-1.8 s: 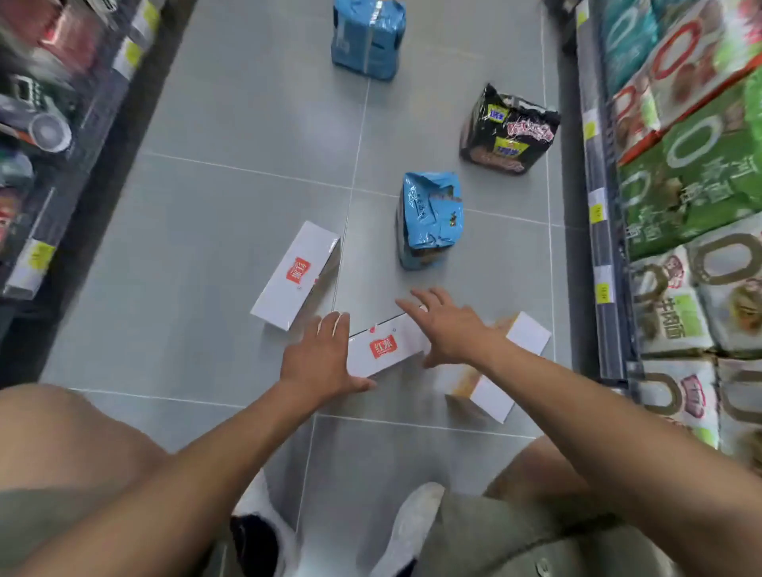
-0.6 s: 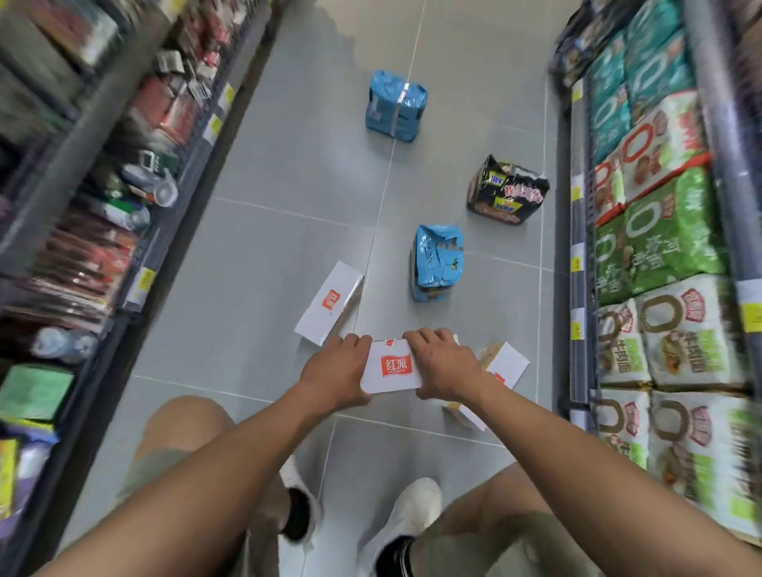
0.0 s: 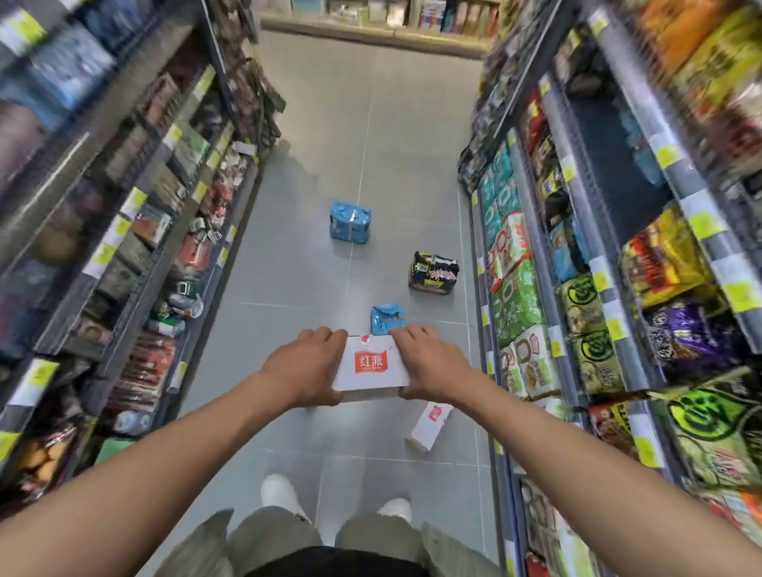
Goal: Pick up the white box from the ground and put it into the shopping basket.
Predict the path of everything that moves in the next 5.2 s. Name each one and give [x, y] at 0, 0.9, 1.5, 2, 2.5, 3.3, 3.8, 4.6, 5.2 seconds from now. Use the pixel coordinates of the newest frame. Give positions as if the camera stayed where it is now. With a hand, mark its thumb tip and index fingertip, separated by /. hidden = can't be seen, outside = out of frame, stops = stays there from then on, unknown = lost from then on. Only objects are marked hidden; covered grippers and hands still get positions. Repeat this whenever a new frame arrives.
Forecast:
white box with red logo: [370, 363] [590, 401] outside outside outside hidden hidden hidden hidden
left hand: [344, 394]/[343, 343] [573, 414]/[595, 344] [616, 549]/[721, 557] outside outside unknown
right hand: [398, 392]/[393, 334] [606, 452]/[641, 385] outside outside outside unknown

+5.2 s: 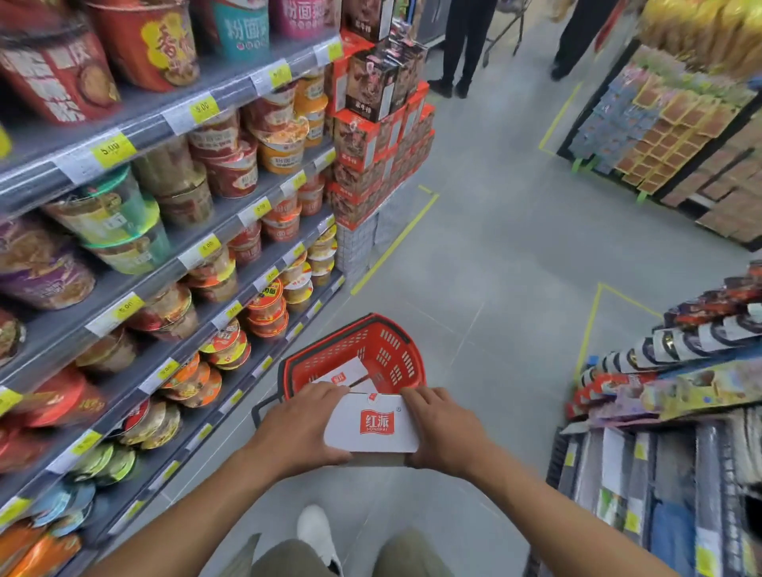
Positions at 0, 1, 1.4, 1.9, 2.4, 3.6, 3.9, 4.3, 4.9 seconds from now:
white box with red logo: [375, 425] [367, 352] [348, 358] [334, 362] [336, 363] [336, 363] [336, 363] hidden hidden
left hand: [357, 451]/[352, 382] [365, 360]/[342, 336] [348, 381]/[327, 356] [330, 374]/[311, 353] [323, 373]/[301, 346] [287, 342]/[201, 327] [262, 465]/[134, 508] outside unknown
right hand: [401, 454]/[401, 387] [388, 352]/[370, 325] [367, 359]/[351, 331] [349, 359]/[336, 338] [352, 358]/[341, 327] [317, 314]/[262, 246] [292, 412]/[196, 354] outside unknown

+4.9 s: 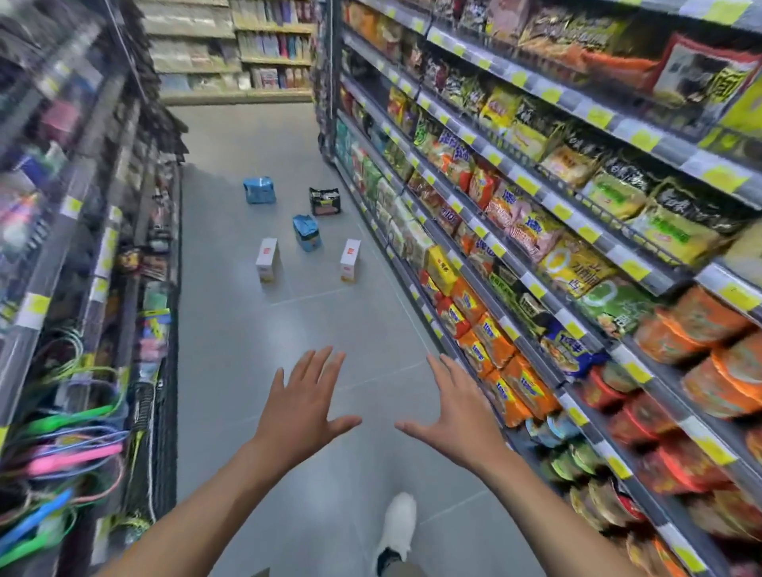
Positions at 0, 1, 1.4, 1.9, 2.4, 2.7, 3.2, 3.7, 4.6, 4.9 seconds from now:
left hand: [360, 418]/[338, 353] [318, 232]/[293, 215] [285, 196]/[265, 177] [276, 169]/[256, 153] [261, 152]/[238, 141] [246, 147]/[223, 137] [237, 154]/[215, 145] [249, 200]/[229, 196] [274, 257]/[256, 258] [270, 258]/[257, 257]
right hand: [395, 419]/[431, 349] [345, 226]/[356, 200] [302, 182]/[314, 162] [292, 159]/[302, 143] [277, 140]/[278, 127] [258, 133]/[258, 120] [249, 143]/[241, 130] [259, 190]/[241, 181] [276, 252]/[255, 250] [274, 251]/[260, 250]

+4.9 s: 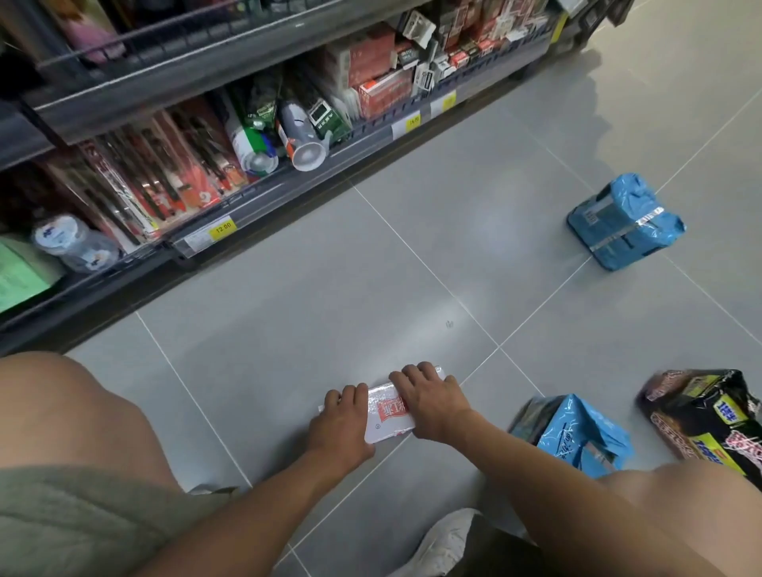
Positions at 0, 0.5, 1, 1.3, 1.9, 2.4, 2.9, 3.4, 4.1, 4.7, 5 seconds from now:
white box with red logo: [391, 409] [390, 381] hidden hidden hidden hidden hidden hidden hidden hidden hidden
left hand: [371, 442]/[362, 393] [348, 427]/[354, 331] unknown
right hand: [411, 428]/[400, 379] [438, 430]/[427, 320] unknown

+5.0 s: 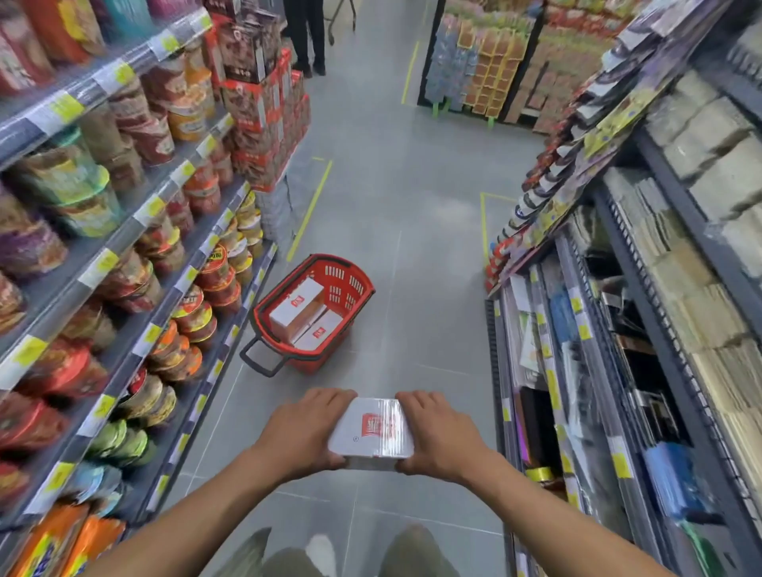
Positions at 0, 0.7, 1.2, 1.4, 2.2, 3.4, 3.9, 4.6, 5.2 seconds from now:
white box with red logo: [375, 428] [377, 275] [328, 244] [318, 243] [317, 305] [316, 310] [316, 310] [316, 310] hidden
left hand: [354, 455]/[357, 390] [371, 288]/[358, 254] [326, 258]/[302, 231] [320, 255]/[292, 236] [316, 318]/[297, 305] [294, 245]/[258, 225] [248, 216]/[183, 212] [261, 309]/[194, 372] outside
right hand: [392, 461]/[397, 399] [396, 286]/[383, 254] [349, 247]/[324, 221] [337, 243]/[310, 221] [332, 303]/[313, 291] [309, 233]/[291, 207] [262, 199]/[233, 163] [262, 283]/[180, 257] outside

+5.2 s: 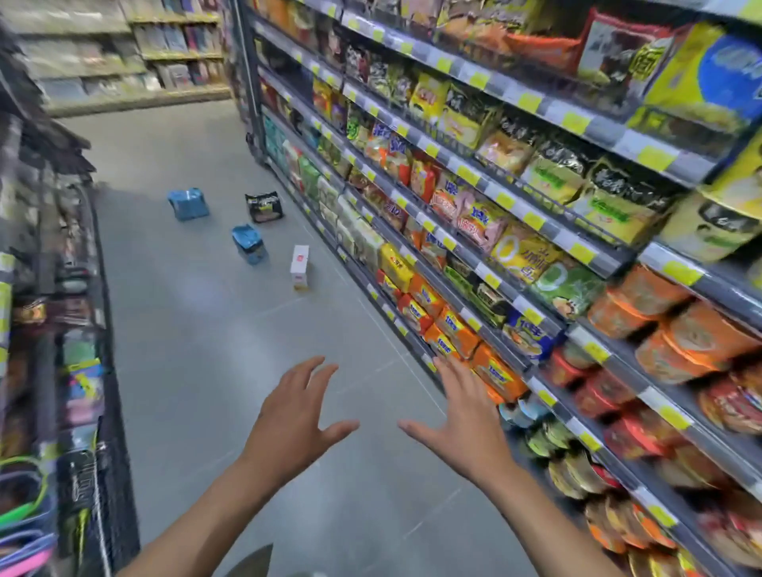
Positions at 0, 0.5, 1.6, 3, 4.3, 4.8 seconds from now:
left hand: [359, 421]/[334, 370] [277, 328]/[255, 294] [200, 181]/[180, 163] [246, 134]/[248, 124] [284, 241]/[297, 239] [280, 254]/[293, 251]
right hand: [400, 417]/[437, 353] [313, 317]/[341, 274] [234, 168]/[250, 148] [267, 136]/[290, 130] [285, 264]/[295, 259] [293, 272]/[301, 265]

